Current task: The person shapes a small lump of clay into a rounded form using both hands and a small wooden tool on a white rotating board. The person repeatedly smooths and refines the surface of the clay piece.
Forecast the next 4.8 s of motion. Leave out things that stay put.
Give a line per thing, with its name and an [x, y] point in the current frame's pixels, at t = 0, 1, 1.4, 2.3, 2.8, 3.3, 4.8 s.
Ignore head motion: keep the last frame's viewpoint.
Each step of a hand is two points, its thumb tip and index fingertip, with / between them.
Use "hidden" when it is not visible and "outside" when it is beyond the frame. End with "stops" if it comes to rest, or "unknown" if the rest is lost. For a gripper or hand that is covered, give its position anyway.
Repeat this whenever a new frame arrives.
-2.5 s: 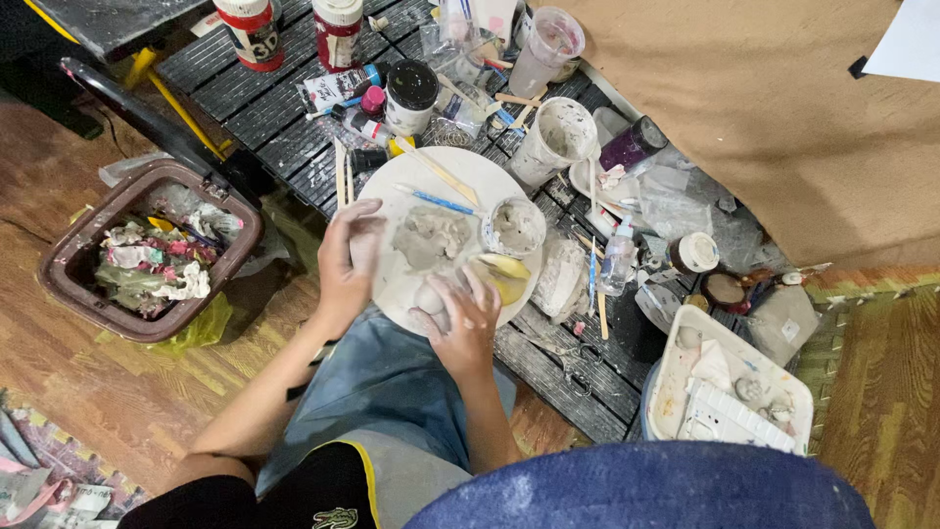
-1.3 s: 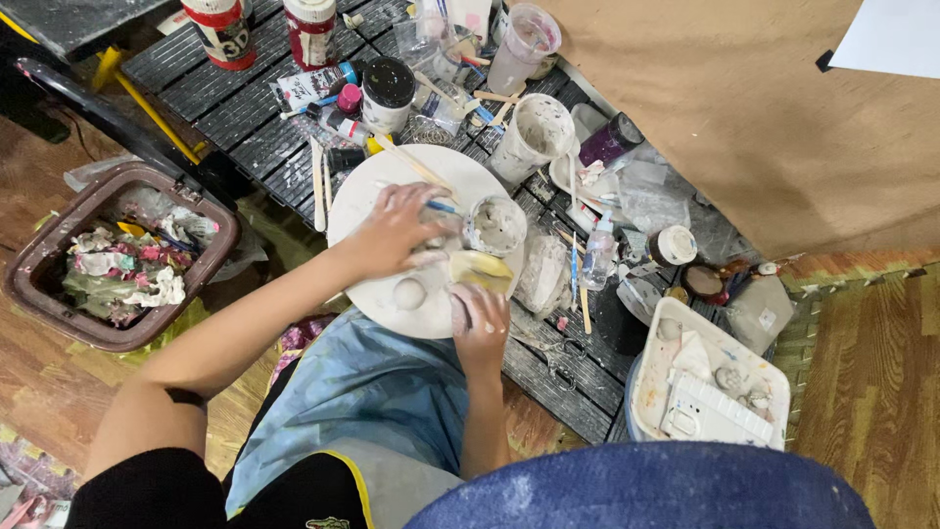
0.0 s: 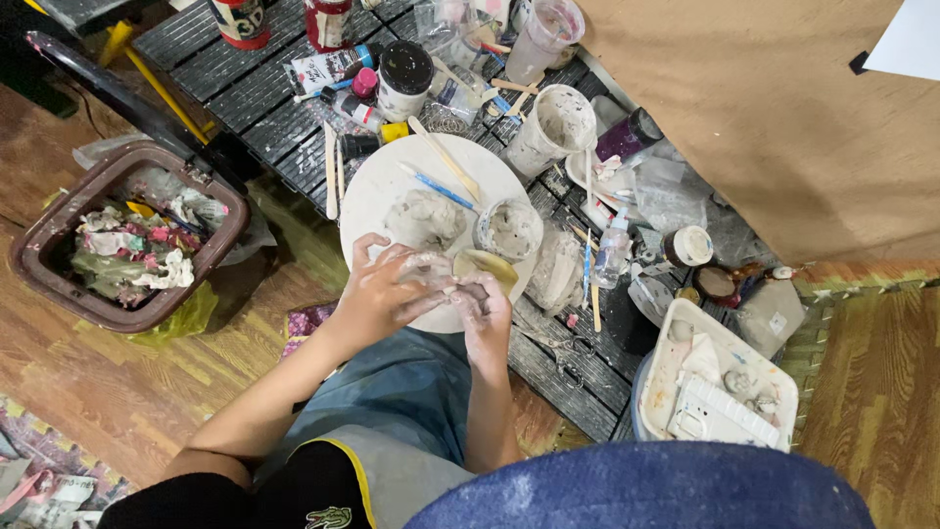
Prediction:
left hand: [440, 304]/[445, 286] [440, 299]/[440, 283] [439, 293]/[442, 273] [433, 301]/[441, 277] [434, 301]/[443, 276] [429, 301]/[439, 280] [414, 306]/[416, 265]
right hand: [453, 295]/[460, 280] [450, 293]/[446, 277] [453, 293]/[450, 275] [460, 290]/[454, 277] [463, 289]/[456, 274] [444, 296]/[440, 284] [461, 285]/[470, 268]

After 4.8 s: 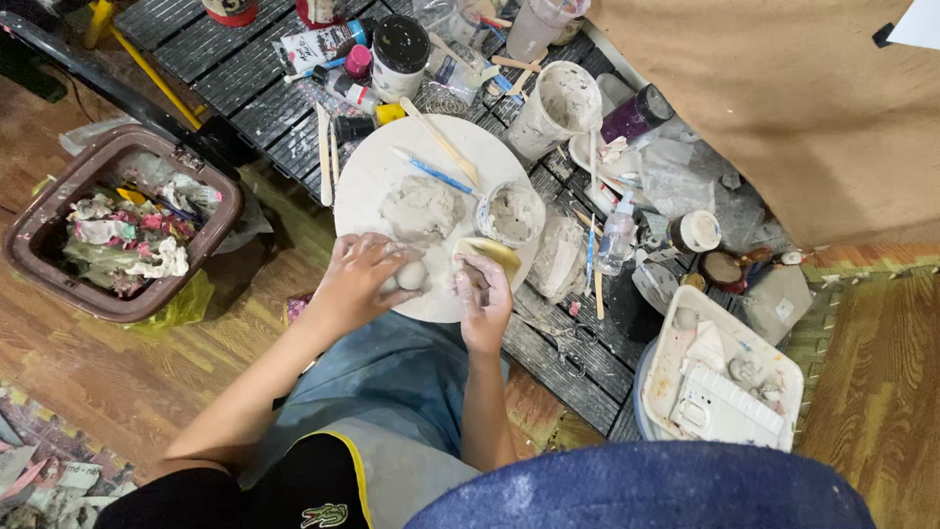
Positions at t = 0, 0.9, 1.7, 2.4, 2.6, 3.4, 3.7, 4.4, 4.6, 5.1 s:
small gray clay ball: [410, 275] [409, 258] [416, 266] [384, 245] [376, 243] [393, 241] [392, 244] [420, 267] [434, 262] [432, 271]
left hand: [413, 296]/[414, 254] [421, 276]/[429, 233] [425, 289]/[430, 241] [400, 258]/[397, 216] [396, 257]/[383, 206] [401, 265]/[400, 219] [400, 253]/[405, 223] [426, 293]/[432, 246] [427, 324]/[434, 240] [419, 279]/[440, 215]
right hand: [460, 275]/[470, 257] [474, 270]/[464, 259] [431, 276]/[437, 250] [442, 265]/[454, 251] [444, 237]/[457, 223] [441, 255]/[434, 239] [437, 260]/[434, 246] [438, 280]/[442, 241] [444, 273]/[444, 241] [443, 286]/[445, 255]

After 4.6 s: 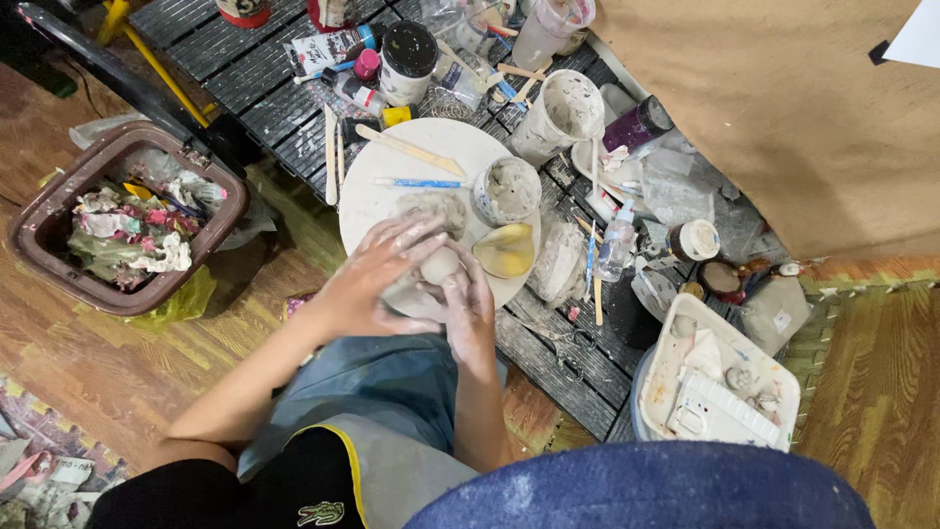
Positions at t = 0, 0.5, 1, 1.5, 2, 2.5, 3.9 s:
small gray clay ball: [439, 264] [437, 274] [452, 290] [444, 273] [446, 280] [441, 281] hidden
left hand: [432, 325]/[441, 242] [425, 280]/[448, 217] [424, 306]/[477, 246] [407, 242]/[444, 205] [444, 315]/[451, 257] [442, 309]/[455, 273] [487, 285]/[514, 263]
right hand: [449, 275]/[449, 244] [448, 288]/[449, 258] [445, 291]/[444, 273] [455, 285]/[447, 256] [487, 296]/[470, 251] [493, 285]/[455, 244] [536, 333]/[539, 244]

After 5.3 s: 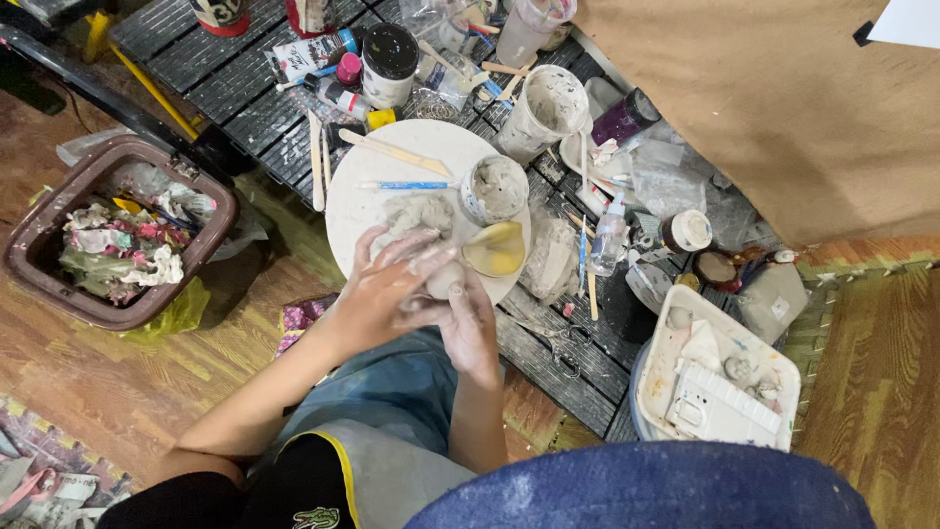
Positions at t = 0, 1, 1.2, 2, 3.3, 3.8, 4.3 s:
left hand: [448, 319]/[451, 253] [439, 319]/[443, 258] [441, 324]/[436, 254] [439, 327]/[428, 245] [428, 307]/[440, 255] [432, 309]/[443, 271] [436, 312]/[440, 254]
right hand: [458, 285]/[438, 258] [470, 291]/[434, 255] [470, 288]/[437, 257] [461, 286]/[438, 257] [463, 288]/[447, 254] [470, 282]/[464, 256] [469, 293]/[461, 269]

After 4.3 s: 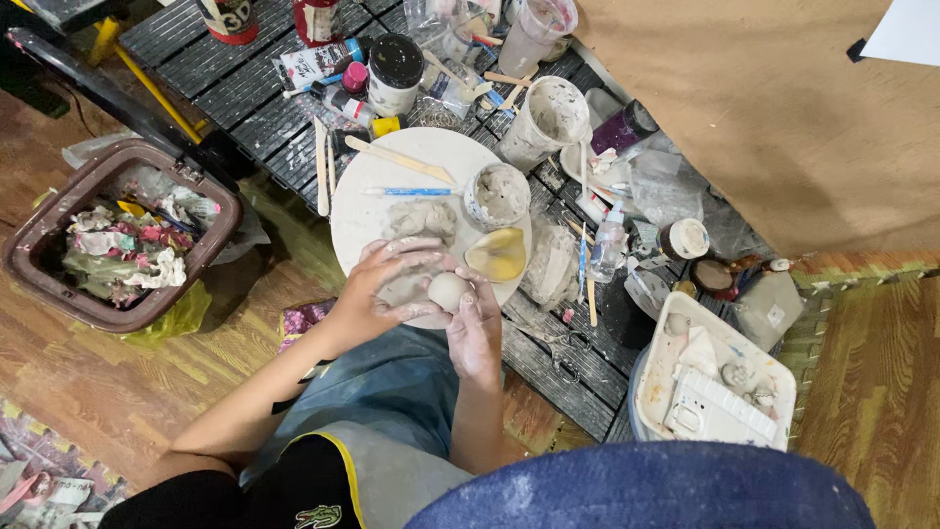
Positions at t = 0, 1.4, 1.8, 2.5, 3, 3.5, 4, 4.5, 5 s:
small gray clay ball: [448, 291] [413, 268] [431, 276] [431, 289] [431, 285] [429, 297] [429, 294] [428, 286] [449, 277]
left hand: [436, 315]/[440, 258] [412, 283]/[422, 247] [428, 304]/[438, 248] [429, 316]/[441, 266] [421, 307]/[427, 274] [418, 311]/[421, 283] [422, 314]/[434, 277] [424, 310]/[428, 252] [441, 308]/[449, 256]
right hand: [468, 296]/[460, 272] [446, 293]/[453, 259] [442, 287]/[450, 259] [439, 303]/[445, 270] [439, 299]/[449, 264] [454, 296]/[450, 284] [441, 301]/[450, 268] [473, 276]/[455, 259] [468, 288]/[447, 252]

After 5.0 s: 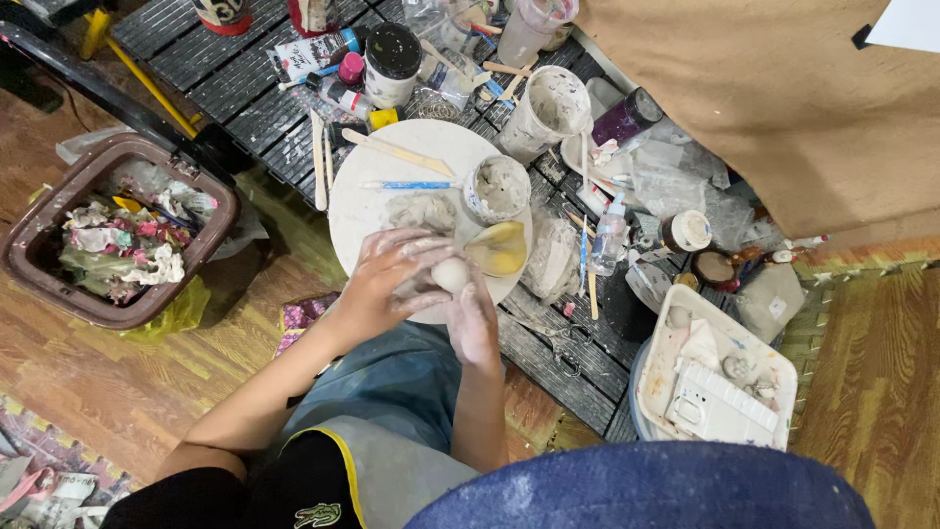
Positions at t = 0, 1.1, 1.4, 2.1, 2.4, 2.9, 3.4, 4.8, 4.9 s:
small gray clay ball: [449, 273] [407, 248] [388, 243] [378, 243] [406, 257] [415, 267] [398, 268] [408, 251] [397, 249]
left hand: [441, 305]/[449, 252] [408, 269]/[395, 237] [390, 259]/[376, 222] [389, 260]/[380, 219] [413, 284]/[402, 232] [411, 305]/[428, 257] [381, 215]/[440, 229] [424, 277]/[419, 220] [413, 272]/[409, 221]
right hand: [468, 284]/[447, 247] [430, 263]/[452, 226] [427, 237]/[443, 198] [440, 249]/[458, 211] [405, 281]/[422, 235] [416, 287]/[430, 243] [393, 287]/[416, 255] [490, 242]/[452, 186] [450, 240]/[443, 189]

